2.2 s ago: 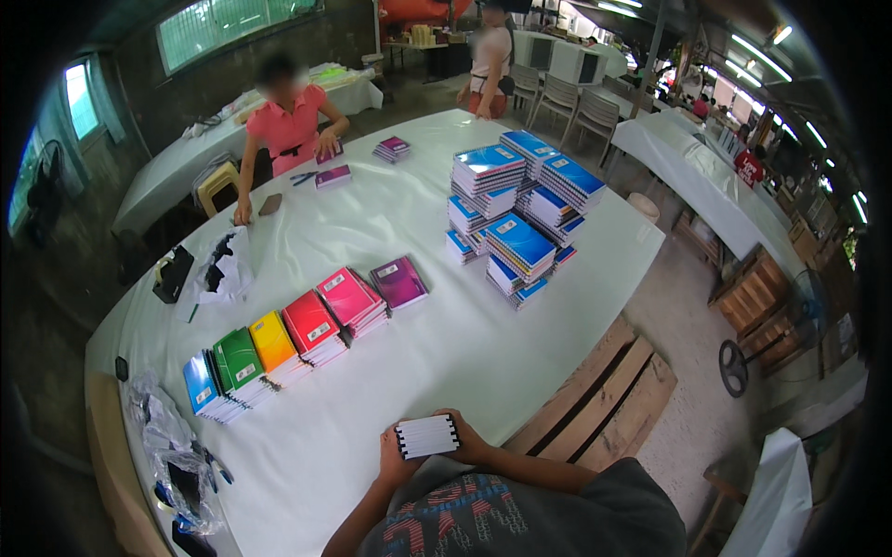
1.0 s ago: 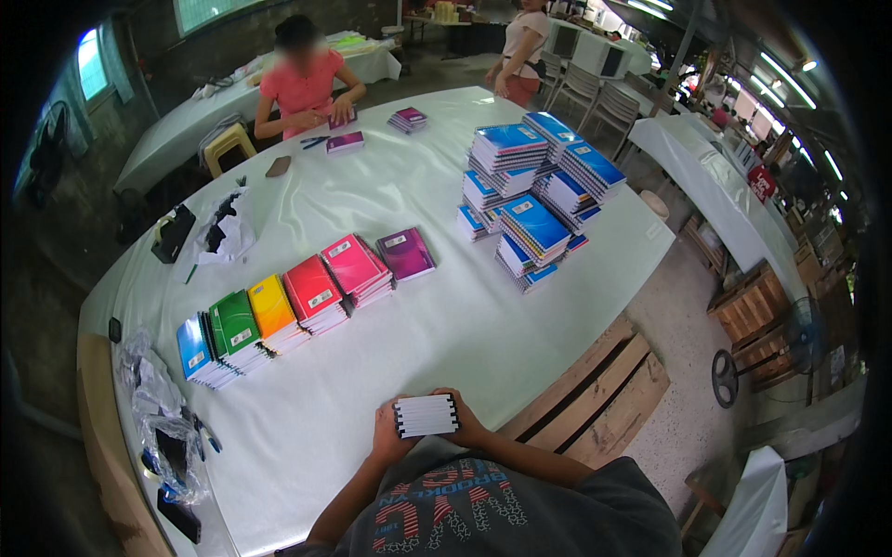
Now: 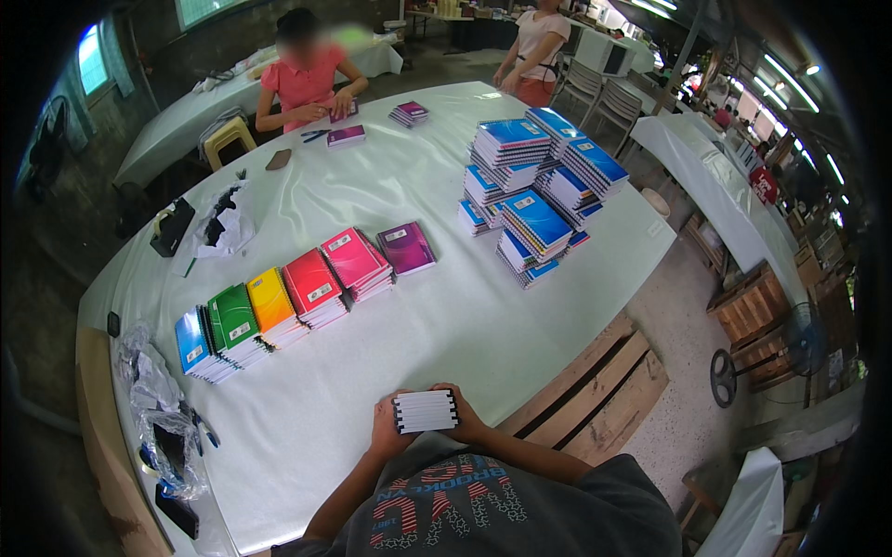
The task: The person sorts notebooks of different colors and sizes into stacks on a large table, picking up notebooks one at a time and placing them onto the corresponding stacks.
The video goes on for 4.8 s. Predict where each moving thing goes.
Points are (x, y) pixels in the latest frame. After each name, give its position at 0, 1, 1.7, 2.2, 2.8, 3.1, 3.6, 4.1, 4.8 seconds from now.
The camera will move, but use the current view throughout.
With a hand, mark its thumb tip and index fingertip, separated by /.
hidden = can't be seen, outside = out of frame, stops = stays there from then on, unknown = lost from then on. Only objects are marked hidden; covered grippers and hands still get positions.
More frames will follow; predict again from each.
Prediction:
stack of spiral notebooks with blue cover: (425, 411) (434, 398) (493, 334) (482, 361) (484, 365) (483, 364) (546, 212) stops
left hand: (422, 425)/(414, 400) (433, 419)/(419, 392) (487, 362)/(461, 337) (478, 385)/(459, 354) (470, 387)/(462, 361) (466, 383)/(456, 358) (542, 247)/(511, 220) (543, 214)/(528, 234) (530, 199)/(519, 235)
right hand: (427, 427)/(436, 387) (444, 417)/(447, 374) (520, 331)/(511, 305) (498, 372)/(496, 339) (504, 372)/(501, 340) (503, 372)/(501, 340) (575, 223)/(568, 212) (561, 197)/(558, 213) (574, 200)/(558, 217)

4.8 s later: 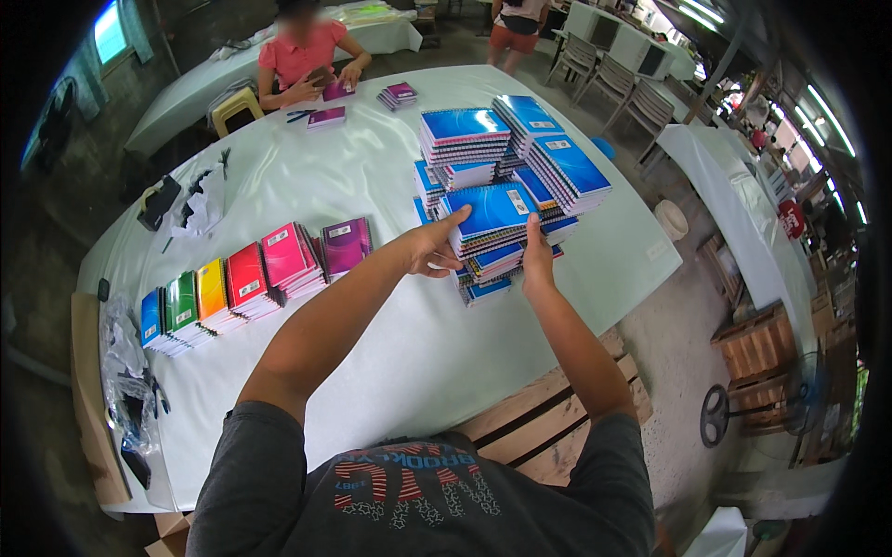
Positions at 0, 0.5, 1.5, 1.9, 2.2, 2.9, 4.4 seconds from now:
purple spiral notebook: (347, 245) (347, 245) (347, 245) (347, 245) (347, 245) (347, 244) (381, 359)
left hand: (470, 206)/(462, 246) (457, 194)/(425, 207) (450, 209)/(432, 216) (376, 265)/(362, 237) (360, 271)/(356, 250) (362, 272)/(359, 257) (359, 378)/(356, 377)
right hand: (534, 211)/(521, 228) (534, 204)/(524, 223) (530, 204)/(520, 215) (534, 293)/(548, 274) (429, 378)/(435, 359) (420, 383)/(419, 371) (393, 356)/(376, 355)

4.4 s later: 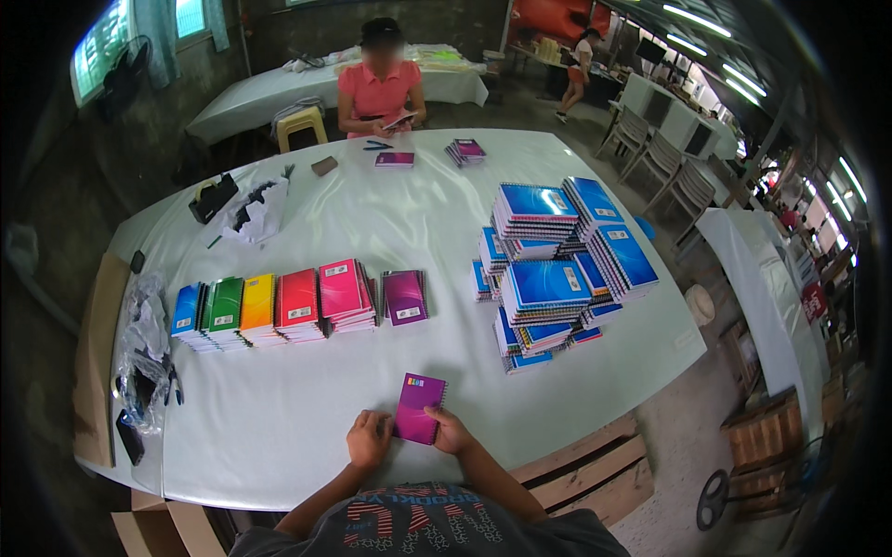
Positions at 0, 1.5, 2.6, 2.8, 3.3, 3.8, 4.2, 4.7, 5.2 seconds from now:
pink spiral notebooks: (341, 287) (344, 284) (340, 270) (369, 320) (402, 440) (400, 433) (401, 432) (394, 421) (407, 417)
red spiral notebook: (297, 298) (297, 298) (297, 298) (297, 298) (297, 298) (297, 298) (297, 298) (294, 296) (376, 434)
left hand: (389, 421)/(386, 419) (360, 316)/(355, 292) (320, 275)/(318, 272) (316, 311)/(331, 310) (358, 430)/(372, 399) (383, 450)/(377, 420) (389, 446)/(388, 429) (300, 324)/(296, 308) (344, 395)/(356, 380)
right hand: (428, 407)/(410, 402) (427, 404)/(409, 404) (430, 401)/(411, 403) (429, 399)/(405, 404) (416, 436)/(401, 428) (404, 442)/(403, 422) (403, 443)/(403, 427) (403, 417)/(395, 410) (399, 427)/(388, 415)

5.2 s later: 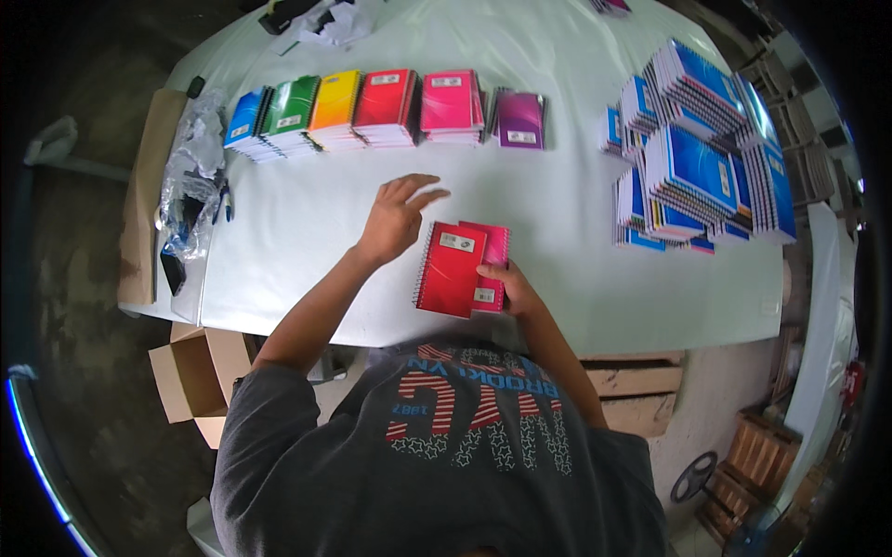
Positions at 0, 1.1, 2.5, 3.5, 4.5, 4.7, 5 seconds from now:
pink spiral notebooks: (492, 258) (466, 225) hidden hidden hidden hidden hidden
yellow spiral notebook: (334, 100) (460, 271) hidden hidden hidden hidden hidden
green spiral notebook: (290, 106) (290, 106) (357, 286) (390, 274) (369, 248) (371, 249) hidden
yellow spiral notebook: hidden (332, 102) (332, 102) (338, 102) (392, 279) (395, 278) (395, 309)
green spiral notebook: hidden hidden (297, 101) (297, 101) (291, 103) (293, 105) (384, 270)
left hand: (424, 216)/(444, 200) (437, 292)/(446, 269) (362, 293)/(363, 261) (320, 123)/(320, 113) (288, 133)/(287, 117) (286, 133)/(288, 115) (365, 310)/(372, 285)
right hand: (480, 268)/(468, 249) (467, 265)/(458, 250) (358, 290)/(375, 259) (402, 261)/(395, 262) (397, 271)/(391, 265) (403, 266)/(395, 264) (396, 272)/(391, 258)

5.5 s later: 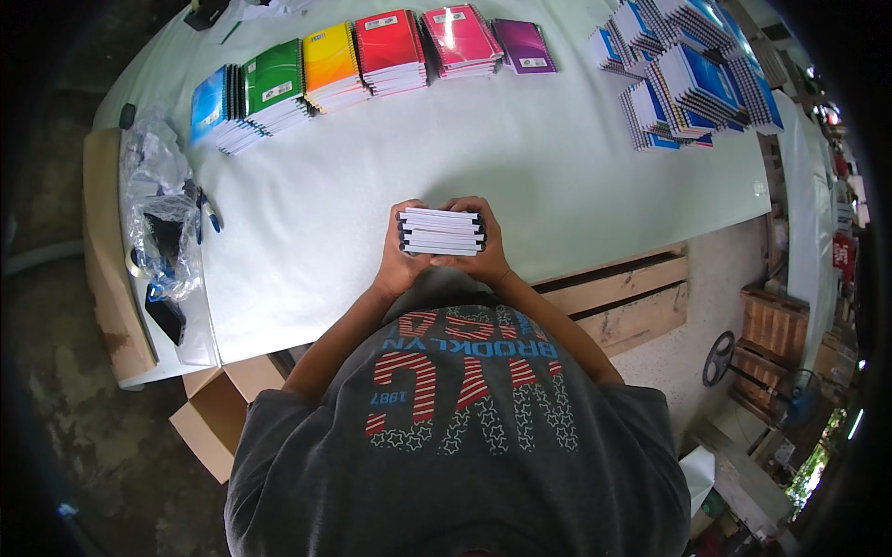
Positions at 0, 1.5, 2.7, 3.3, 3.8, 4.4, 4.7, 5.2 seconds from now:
green spiral notebook: (440, 251) (440, 211) (423, 246) hidden hidden hidden hidden hidden
blue spiral notebook: (210, 103) (206, 104) (431, 184) (446, 237) (442, 244) (441, 240) (435, 250) (433, 274)
left hand: (436, 252)/(421, 204) (223, 121)/(207, 101) (347, 171)/(363, 154) (380, 221)/(408, 193) (431, 252)/(418, 194) (438, 244)/(422, 197) (435, 260)/(445, 236) (436, 251)/(423, 217)
right hand: (433, 264)/(454, 208) (450, 215)/(442, 198) (461, 199)/(421, 212) (481, 232)/(440, 224) (453, 257)/(468, 183) (433, 250)/(462, 189) (445, 254)/(461, 203) (448, 244)/(454, 213)

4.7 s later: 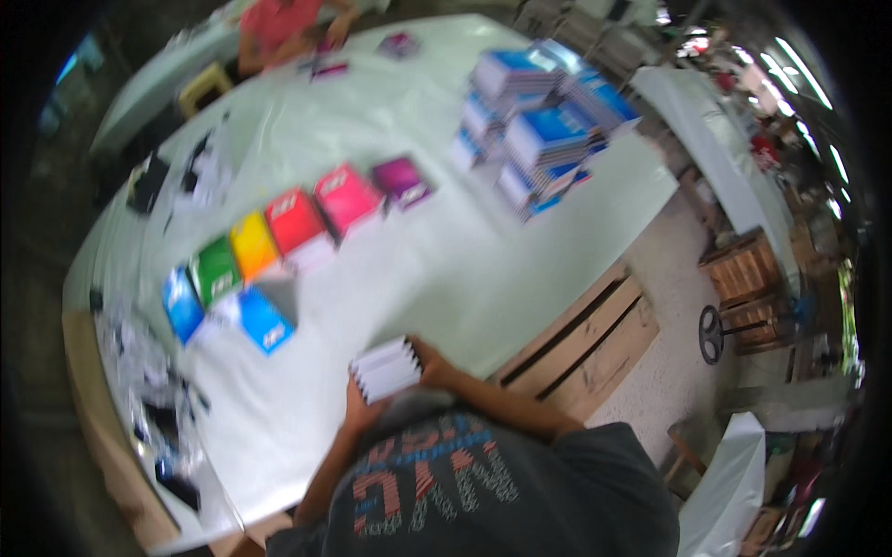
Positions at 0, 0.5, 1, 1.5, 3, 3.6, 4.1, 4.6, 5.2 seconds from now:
blue spiral notebook: (389, 386) (394, 404) (384, 384) (543, 111) (560, 104) stops
blue spiral notebook: (265, 319) (265, 319) (265, 319) (265, 319) (265, 319) (262, 314) (273, 323) (324, 257) (404, 321)
left hand: (394, 393)/(394, 370) (391, 386)/(371, 361) (401, 385)/(398, 368) (574, 156)/(541, 149) (337, 330)/(333, 326) (278, 326)/(240, 333) (267, 331)/(262, 332) (314, 283)/(310, 267) (394, 339)/(397, 322)
right hand: (398, 386)/(396, 340) (399, 376)/(394, 350) (406, 380)/(394, 336) (583, 154)/(573, 168) (480, 309)/(488, 295) (443, 341)/(452, 324) (439, 334)/(445, 320) (416, 192)/(428, 174) (398, 195)/(419, 185)

